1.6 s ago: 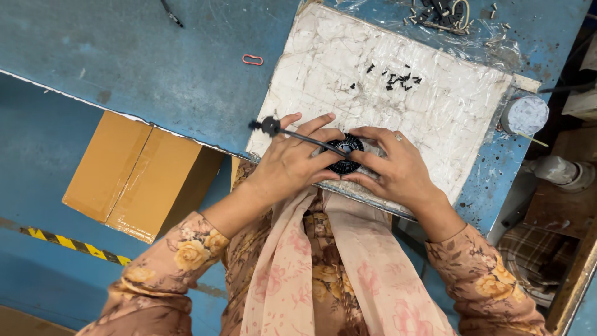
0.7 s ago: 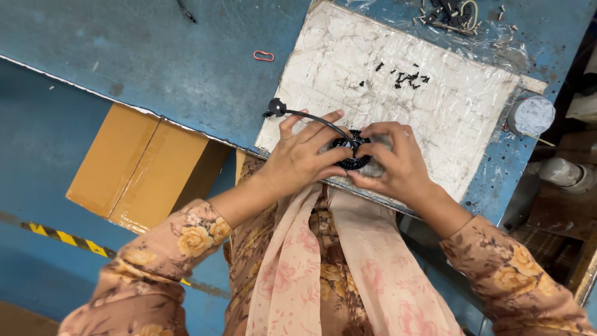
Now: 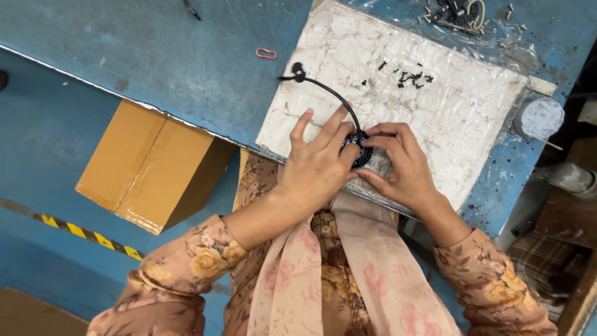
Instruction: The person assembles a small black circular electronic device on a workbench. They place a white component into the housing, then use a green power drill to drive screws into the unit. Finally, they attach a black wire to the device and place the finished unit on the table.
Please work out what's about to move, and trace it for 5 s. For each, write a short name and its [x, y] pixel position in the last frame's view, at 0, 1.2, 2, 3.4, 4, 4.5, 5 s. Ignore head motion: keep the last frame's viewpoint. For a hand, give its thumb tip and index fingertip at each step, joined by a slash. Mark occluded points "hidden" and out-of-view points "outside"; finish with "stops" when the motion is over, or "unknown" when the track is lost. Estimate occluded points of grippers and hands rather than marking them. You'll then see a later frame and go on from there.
round black finned lamp housing with cable: [356, 150] [349, 183] [347, 184] [354, 163] [351, 159] [349, 147] [348, 137]
left hand: [355, 176]/[352, 153] [379, 124]/[368, 112] [405, 170]/[388, 157] [440, 126]/[443, 109] [427, 121]/[416, 107] [407, 123]/[403, 112] [371, 130]/[377, 88]
right hand: [355, 172]/[365, 142] [399, 177]/[430, 140] [387, 177]/[424, 157] [437, 106]/[409, 94] [422, 124]/[428, 101] [370, 146]/[375, 124] [367, 145]/[377, 127]

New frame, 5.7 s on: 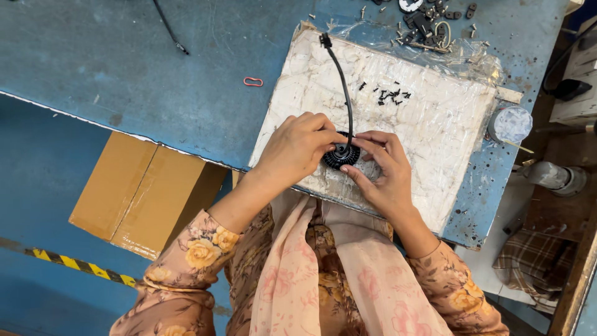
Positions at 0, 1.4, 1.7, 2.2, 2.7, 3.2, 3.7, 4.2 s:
small black screw: [362, 86] [362, 86] [362, 86] [362, 86] [362, 86] [360, 103] hidden hidden
left hand: [332, 149]/[343, 140] [335, 169]/[341, 145] [331, 173]/[338, 150] [324, 166]/[334, 161] [329, 173]/[334, 165] [347, 103]/[346, 100] [338, 151]/[335, 145] [340, 156]/[334, 140]
right hand: [342, 168]/[354, 141] [339, 172]/[352, 147] [339, 173]/[354, 154] [343, 178]/[352, 162] [344, 177]/[351, 165] [360, 173]/[372, 157] [373, 166]/[381, 151] [377, 169]/[385, 154]

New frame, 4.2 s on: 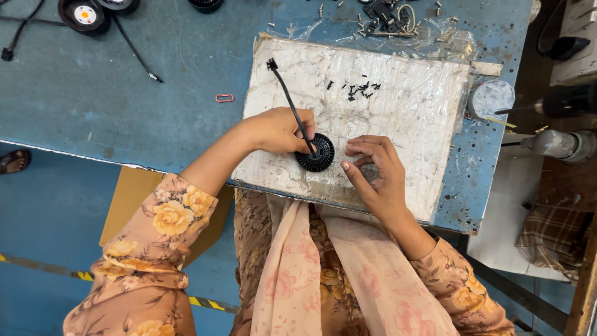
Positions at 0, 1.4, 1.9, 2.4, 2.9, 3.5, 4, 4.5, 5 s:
round black finned lamp housing with cable: [314, 152] [305, 148] [301, 146] [297, 151] [294, 151] [296, 155] [298, 158] [304, 155] [301, 154]
green electric screwdriver: [571, 100] [439, 119] [423, 113] [408, 122] [397, 146] [400, 138] [474, 137] [494, 152] [519, 153]
left hand: [312, 154]/[305, 139] [308, 169]/[316, 164] [309, 167]/[315, 164] [315, 175]/[296, 129] [317, 175]/[294, 131] [318, 177]/[297, 133] [317, 173]/[305, 141] [316, 144]/[300, 124] [315, 180]/[297, 128]
right hand: [345, 162]/[349, 148] [516, 143]/[392, 119] [491, 141]/[379, 112] [440, 162]/[347, 122] [423, 180]/[352, 138] [446, 173]/[347, 138] [553, 177]/[488, 124] [571, 204]/[505, 143] [578, 208]/[532, 142]

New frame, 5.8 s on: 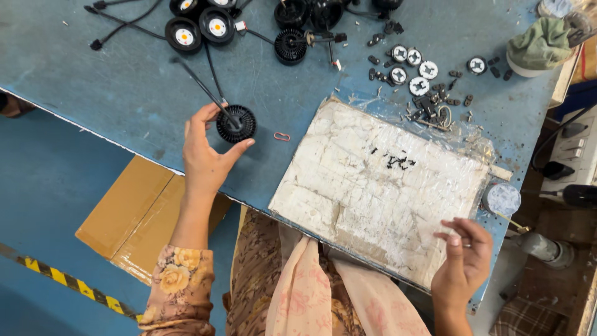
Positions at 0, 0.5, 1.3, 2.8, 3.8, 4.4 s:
round black finned lamp housing with cable: [236, 123] [211, 120] [193, 62] [232, 63] stops
round black lamp housing with dangling LED chip: [290, 46] [290, 46] [290, 46] [365, 229] [372, 250] [386, 245]
left hand: [253, 142]/[216, 105] [228, 135]/[187, 104] [193, 47]/[152, 40] [337, 251]/[351, 250] [355, 252]/[362, 244] [366, 255]/[379, 258]
right hand: [454, 238]/[466, 224] [410, 235]/[413, 226] [408, 236]/[409, 231] [347, 250]/[382, 203] [367, 284]/[389, 215] [362, 261]/[391, 217]

